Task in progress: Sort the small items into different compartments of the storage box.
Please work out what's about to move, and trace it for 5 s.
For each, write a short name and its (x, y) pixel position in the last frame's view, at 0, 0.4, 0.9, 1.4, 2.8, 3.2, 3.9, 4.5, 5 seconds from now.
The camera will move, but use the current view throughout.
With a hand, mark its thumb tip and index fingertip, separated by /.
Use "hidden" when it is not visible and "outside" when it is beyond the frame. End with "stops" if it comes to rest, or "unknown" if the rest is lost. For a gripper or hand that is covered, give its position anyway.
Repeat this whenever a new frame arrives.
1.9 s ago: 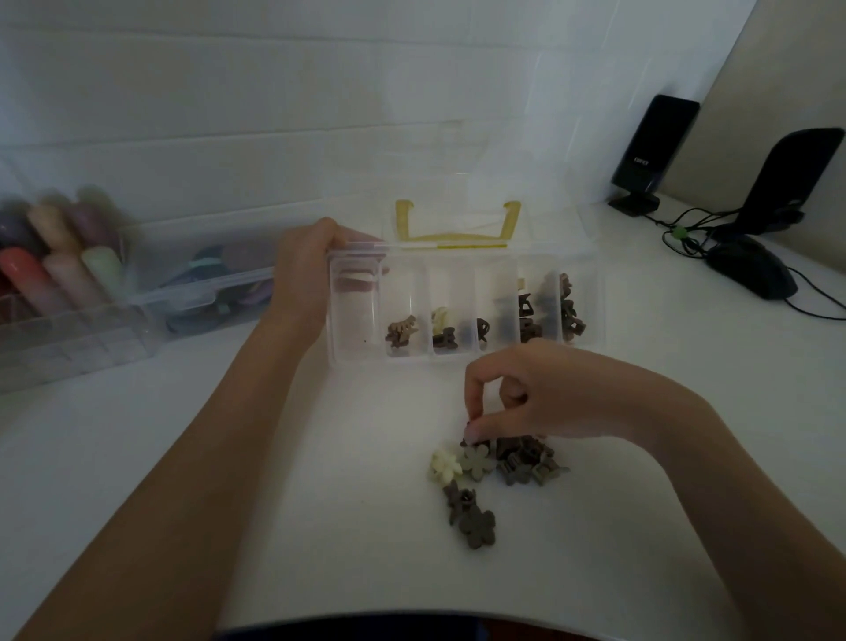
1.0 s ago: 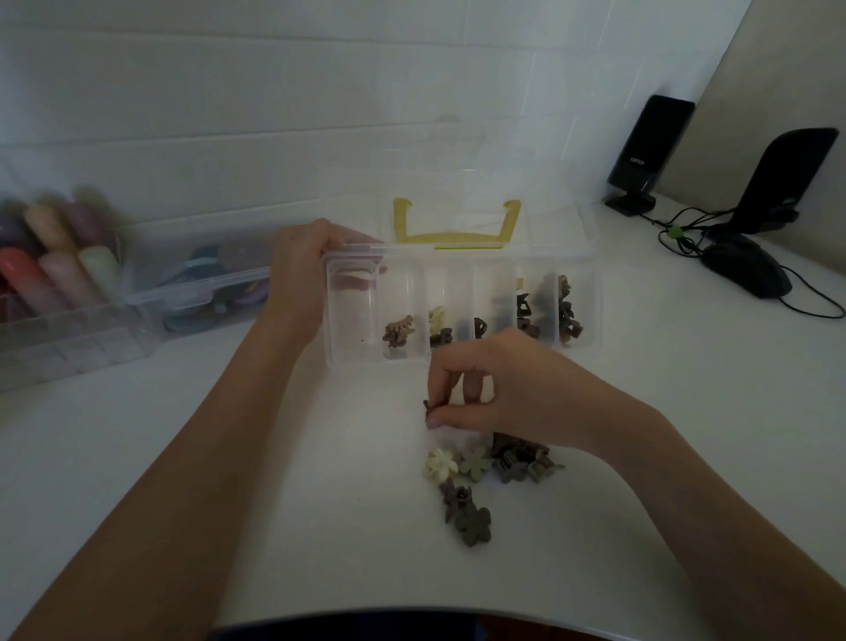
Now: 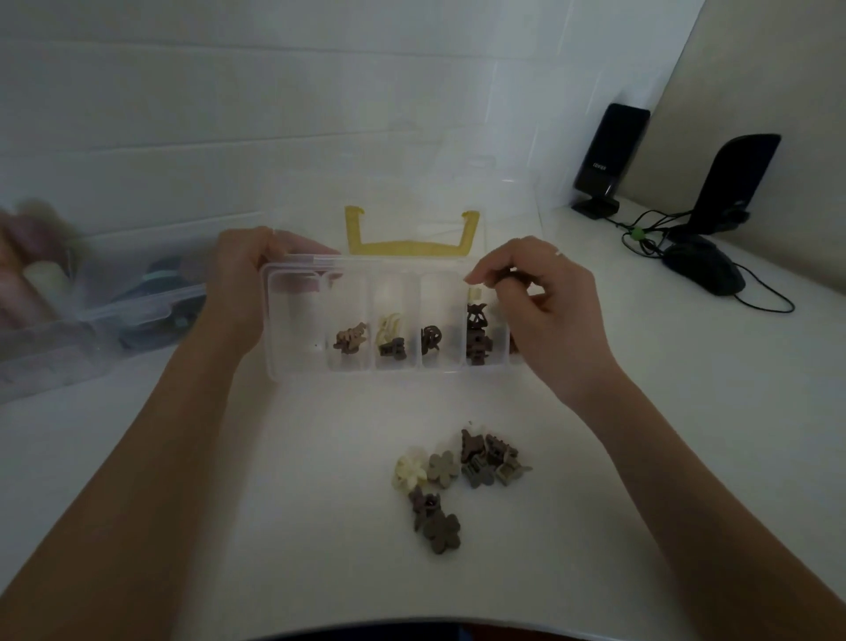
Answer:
clear storage box with yellow handle: (407, 304) (406, 306) (447, 291) (443, 300) (422, 301) stops
dark reddish-brown hair clip: (502, 274) (452, 297) (387, 329) (318, 361) stops
cream flower hair clip: (410, 472) (410, 472) (410, 472) (410, 472) (529, 290) (531, 300) stops
taupe flower hair clip: (443, 468) (443, 468) (443, 468) (443, 468) (443, 468) (443, 468) (515, 320) (539, 284) (527, 281)
left hand: (290, 250)/(332, 263) (293, 254)/(328, 257) (313, 250)/(345, 265) (321, 254)/(346, 260) (311, 256)/(325, 251) (308, 253)/(340, 257) (308, 257)/(336, 256) (322, 260)/(341, 260) (318, 260)/(319, 253)
right hand: (512, 284)/(470, 283) (512, 293)/(465, 284) (345, 319)/(335, 320) (408, 432)/(387, 407) (537, 302)/(529, 290) (416, 468)/(428, 419) (495, 317)/(500, 320) (550, 279)/(541, 274) (510, 329)/(502, 338)

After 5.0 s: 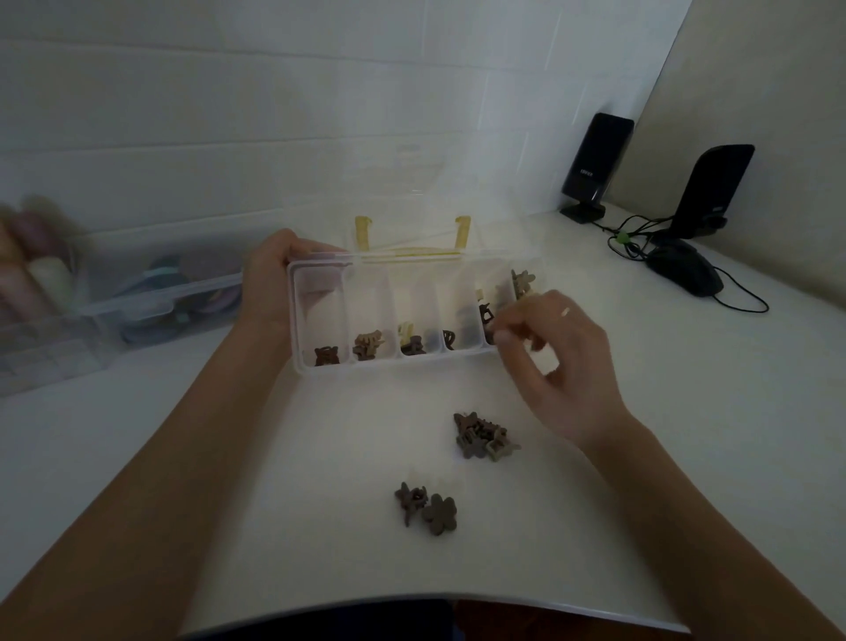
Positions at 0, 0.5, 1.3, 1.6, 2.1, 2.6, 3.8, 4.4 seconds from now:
gray-brown claw hair clip: (411, 501) (404, 457) (407, 388) (412, 373) (310, 347) stops
dark olive flower hair clip: (440, 514) (432, 465) (429, 425) (429, 425) (429, 425) (429, 425) (414, 344) (426, 321)
left hand: (319, 258)/(319, 252) (316, 254)/(335, 257) (311, 254)/(338, 252) stops
right hand: (503, 324)/(495, 333) (377, 474)/(343, 431) (407, 394)/(398, 369) (427, 366)/(401, 342) (330, 334)/(323, 326) (411, 427)/(410, 396) (425, 354)/(421, 319) (440, 328)/(436, 301)

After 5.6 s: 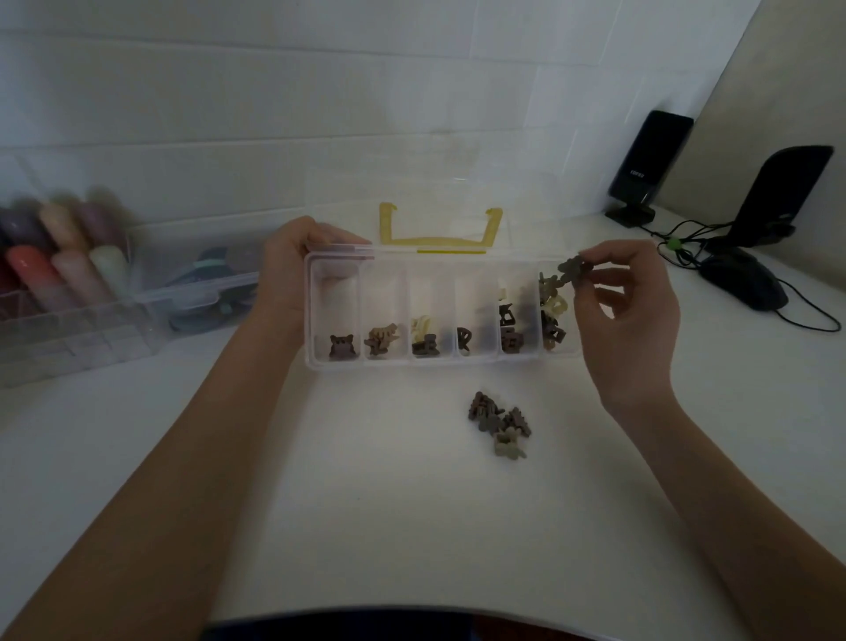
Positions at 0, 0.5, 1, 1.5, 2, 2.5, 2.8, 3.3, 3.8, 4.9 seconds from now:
clear storage box with yellow handle: (442, 295) (445, 293) (444, 293) (448, 294) (448, 293) (449, 294) (450, 293) (472, 295) (455, 292) (440, 291)
dark olive flower hair clip: (574, 270) (559, 303) (562, 312) (565, 324) stops
brown bear hair clip: (480, 404) (480, 404) (480, 404) (487, 392) (463, 386) (450, 378) (446, 388) (446, 338) (389, 344) (389, 344)
gray flower hair clip: (490, 422) (490, 422) (490, 422) (490, 422) (490, 422) (490, 422) (490, 422) (490, 422) (482, 392) (508, 295)
left hand: (337, 245)/(367, 252) (338, 246)/(360, 252) (342, 246)/(364, 249) (348, 248)/(365, 252) (342, 243)/(367, 251) (348, 248)/(372, 251) (347, 247)/(374, 250) (366, 254)/(389, 255) (347, 245)/(376, 249) (334, 245)/(359, 247)
right hand: (587, 286)/(585, 257) (580, 298)/(552, 291) (558, 334)/(540, 354) (460, 405)/(467, 398) (456, 390)/(436, 356) (458, 379)/(448, 362) (460, 387)/(437, 364) (459, 344)/(458, 332) (465, 380)/(469, 382) (515, 311)/(513, 294)

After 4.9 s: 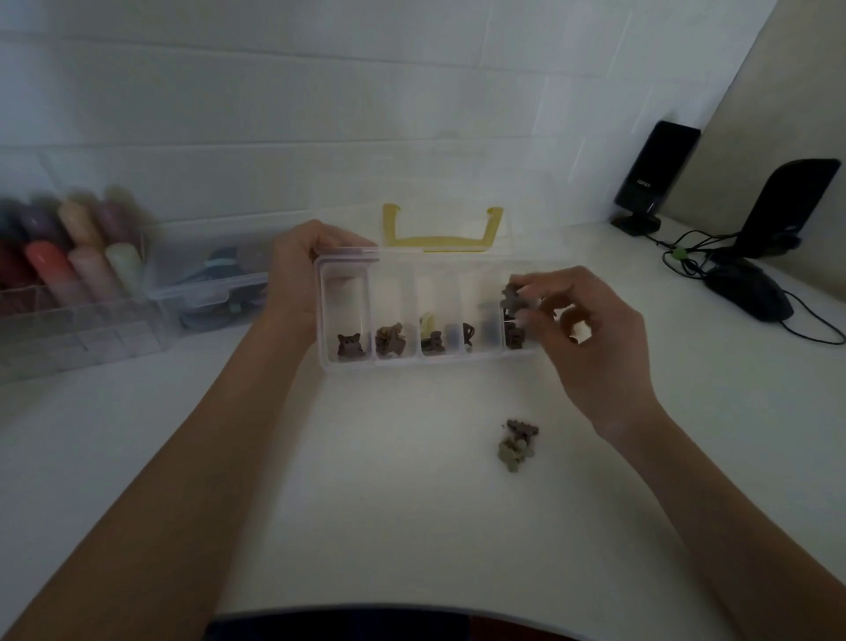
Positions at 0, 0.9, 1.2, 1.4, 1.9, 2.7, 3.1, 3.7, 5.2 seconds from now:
clear storage box with yellow handle: (447, 295) (456, 297) (451, 297) (450, 298) (451, 297) (453, 298) (456, 297) (467, 298) (465, 302)
gray flower hair clip: (514, 300) (523, 295) (565, 279) (560, 288) (584, 307) stops
mauve-brown claw hair clip: (522, 428) (522, 428) (522, 428) (522, 428) (522, 428) (478, 408) (448, 362) (455, 344) (501, 306)
beige flower hair clip: (513, 452) (513, 452) (513, 452) (513, 452) (513, 452) (503, 419) (480, 430) stops
left hand: (344, 248)/(368, 250) (359, 251)/(373, 256) (347, 249)/(377, 253) (347, 249)/(374, 253) (353, 252)/(373, 254) (354, 252)/(369, 256) (356, 250)/(373, 254) (360, 250)/(379, 255) (355, 251)/(390, 261)
right hand: (521, 316)/(519, 299) (526, 304)/(523, 284) (573, 279)/(567, 261) (569, 287)/(565, 271) (529, 329)/(518, 329) (461, 428)/(465, 406) (458, 368)/(442, 353) (466, 349)/(459, 345) (513, 309)/(511, 297)

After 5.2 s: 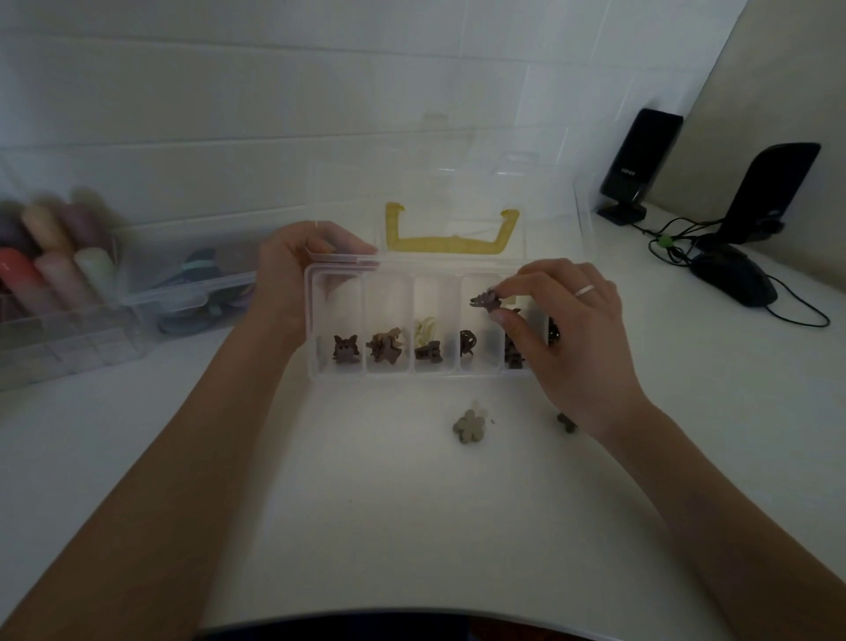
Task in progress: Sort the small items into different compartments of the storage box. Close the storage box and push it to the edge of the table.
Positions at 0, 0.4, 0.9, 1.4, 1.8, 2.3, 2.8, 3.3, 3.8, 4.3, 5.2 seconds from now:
dark olive flower hair clip: (567, 423) (567, 423) (567, 423) (567, 423) (567, 423) (567, 423) (567, 423) (581, 284) hidden hidden hidden
mauve-brown claw hair clip: (486, 300) (460, 319) (461, 316) (468, 329) (474, 316) (407, 345) (398, 345) stops
left hand: (335, 249)/(371, 258) (342, 251)/(377, 258) (346, 252)/(379, 259) (346, 251)/(377, 259) (348, 253)/(379, 259) (347, 250)/(377, 255) (346, 250)/(360, 256) (338, 252)/(356, 256) (338, 252)/(356, 255) (339, 253)/(353, 256) (357, 264)/(377, 259)
right hand: (499, 303)/(497, 291) (464, 327)/(466, 311) (467, 322)/(467, 310) (504, 381)/(465, 362) (510, 354)/(452, 321) (433, 340)/(401, 327) (550, 374)/(552, 385) (576, 291)/(591, 277) (566, 289)/(544, 267) (450, 422)/(469, 414) (621, 252)/(581, 252)

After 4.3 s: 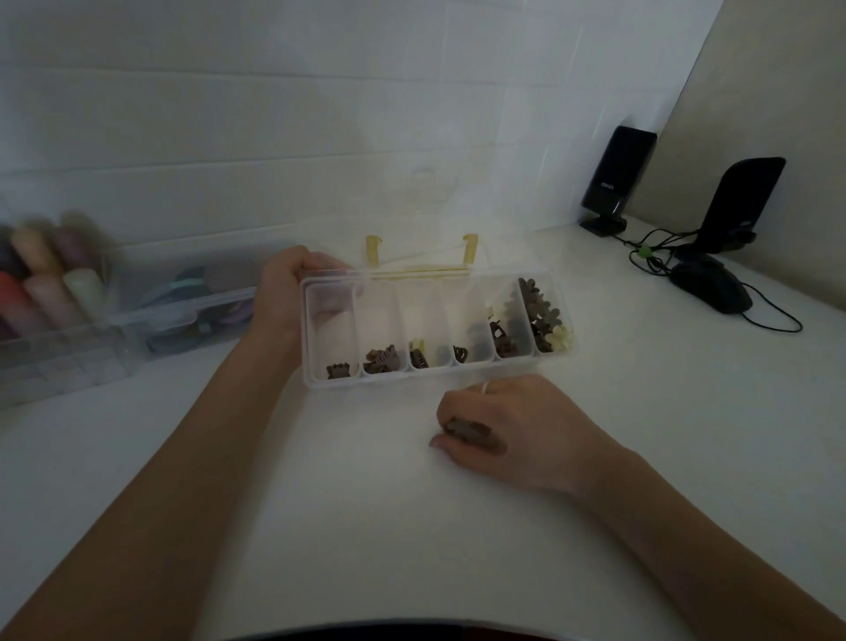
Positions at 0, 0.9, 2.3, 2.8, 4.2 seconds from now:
clear storage box with yellow handle: (432, 319) (443, 322) (453, 343) (460, 339) (400, 252)
left hand: (326, 270)/(340, 273) (345, 280)/(364, 274) (369, 317)/(384, 252) (380, 363)/(392, 285) (370, 265)/(366, 224)
right hand: (437, 433)/(455, 425) (597, 265)/(561, 265) (588, 309)/(602, 283) (521, 376)/(557, 324) (481, 247)/(477, 219)

